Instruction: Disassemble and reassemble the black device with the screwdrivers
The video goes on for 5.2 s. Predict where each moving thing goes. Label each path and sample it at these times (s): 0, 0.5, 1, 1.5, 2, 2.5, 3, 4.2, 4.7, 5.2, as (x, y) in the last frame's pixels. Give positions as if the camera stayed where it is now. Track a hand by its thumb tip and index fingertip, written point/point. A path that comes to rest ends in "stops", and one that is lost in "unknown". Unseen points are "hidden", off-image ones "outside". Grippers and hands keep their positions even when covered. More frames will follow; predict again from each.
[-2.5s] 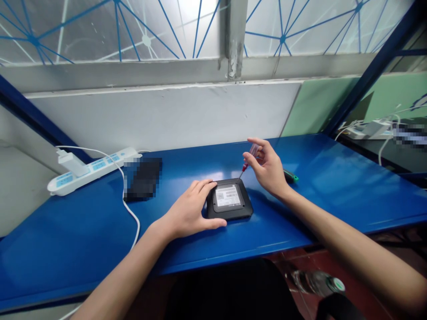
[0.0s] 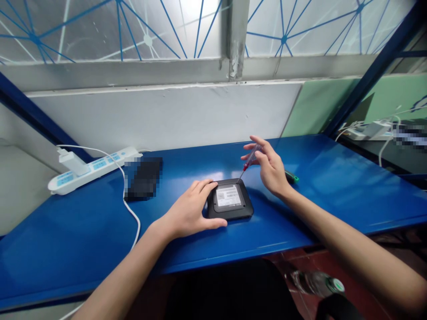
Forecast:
black device with white label: (230, 199) (229, 199) (229, 198) (230, 198) (230, 198) (226, 184) stops
left hand: (226, 224)/(219, 185) (226, 224)/(219, 185) (226, 223)/(219, 185) (225, 224)/(218, 185) (225, 223)/(217, 185) (224, 202)/(218, 173) (225, 199)/(218, 170) stops

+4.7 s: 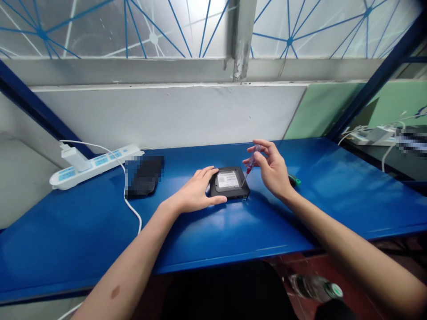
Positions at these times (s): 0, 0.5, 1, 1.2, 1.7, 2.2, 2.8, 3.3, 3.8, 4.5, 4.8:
black device with white label: (230, 182) (229, 183) (229, 182) (230, 182) (229, 183) (229, 182) (230, 182) (229, 183) (238, 188) (242, 191) (242, 191)
screwdriver with clear and red handle: (251, 165) (250, 165) (251, 165) (251, 165) (251, 165) (250, 165) (251, 166) (250, 165) (246, 164) (240, 169) (238, 170)
left hand: (226, 199)/(220, 170) (226, 199)/(220, 170) (226, 199)/(219, 170) (226, 200)/(219, 170) (226, 199)/(219, 170) (226, 200)/(219, 170) (226, 200)/(219, 170) (226, 199)/(219, 170) (236, 208)/(227, 175) (241, 211)/(233, 177) (241, 211)/(233, 177)
right hand: (254, 153)/(253, 143) (250, 155)/(252, 141) (253, 154)/(252, 140) (249, 155)/(252, 143) (256, 152)/(252, 140) (249, 156)/(250, 142) (249, 156)/(250, 144) (253, 155)/(254, 138) (252, 155)/(254, 139) (243, 163)/(245, 147) (245, 164)/(242, 147)

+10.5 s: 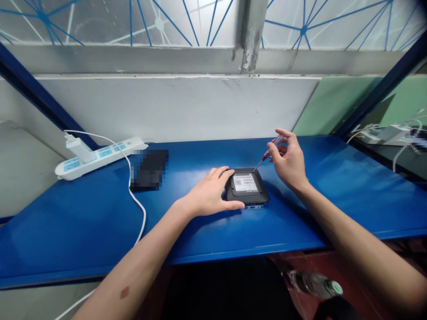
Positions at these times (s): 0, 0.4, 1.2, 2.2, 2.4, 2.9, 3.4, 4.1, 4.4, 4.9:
right hand: (267, 144)/(273, 131) (266, 142)/(270, 133) (270, 140)/(272, 135) (269, 141)/(270, 133) (269, 140)/(272, 137) (274, 139)/(273, 136) (278, 139)/(273, 132) (268, 140)/(271, 135) (275, 140)/(274, 131) (277, 139)/(275, 134)

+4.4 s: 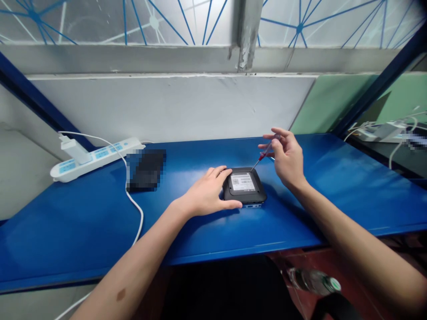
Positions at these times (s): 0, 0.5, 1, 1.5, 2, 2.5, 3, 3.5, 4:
left hand: (243, 206)/(233, 171) (242, 206)/(232, 170) (237, 203)/(229, 169) (234, 197)/(226, 166) stops
right hand: (272, 139)/(271, 130) (274, 138)/(272, 133) (270, 138)/(276, 127) (259, 146)/(260, 138) (267, 140)/(260, 139) (269, 140)/(261, 139) (262, 142)/(261, 142) (268, 140)/(263, 140) (264, 140)/(267, 146)

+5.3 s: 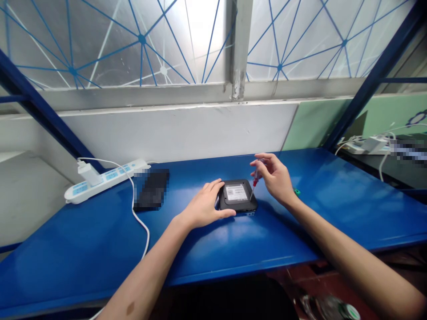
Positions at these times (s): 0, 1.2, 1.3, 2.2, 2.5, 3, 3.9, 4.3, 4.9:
screwdriver with clear and red handle: (256, 179) (255, 179) (254, 179) (244, 181) stops
right hand: (257, 162)/(255, 158) (251, 166)/(249, 158) (250, 168)/(249, 156) (244, 174)/(248, 161) (245, 172)/(248, 164) (250, 169)/(246, 163) (246, 171)/(247, 164) stops

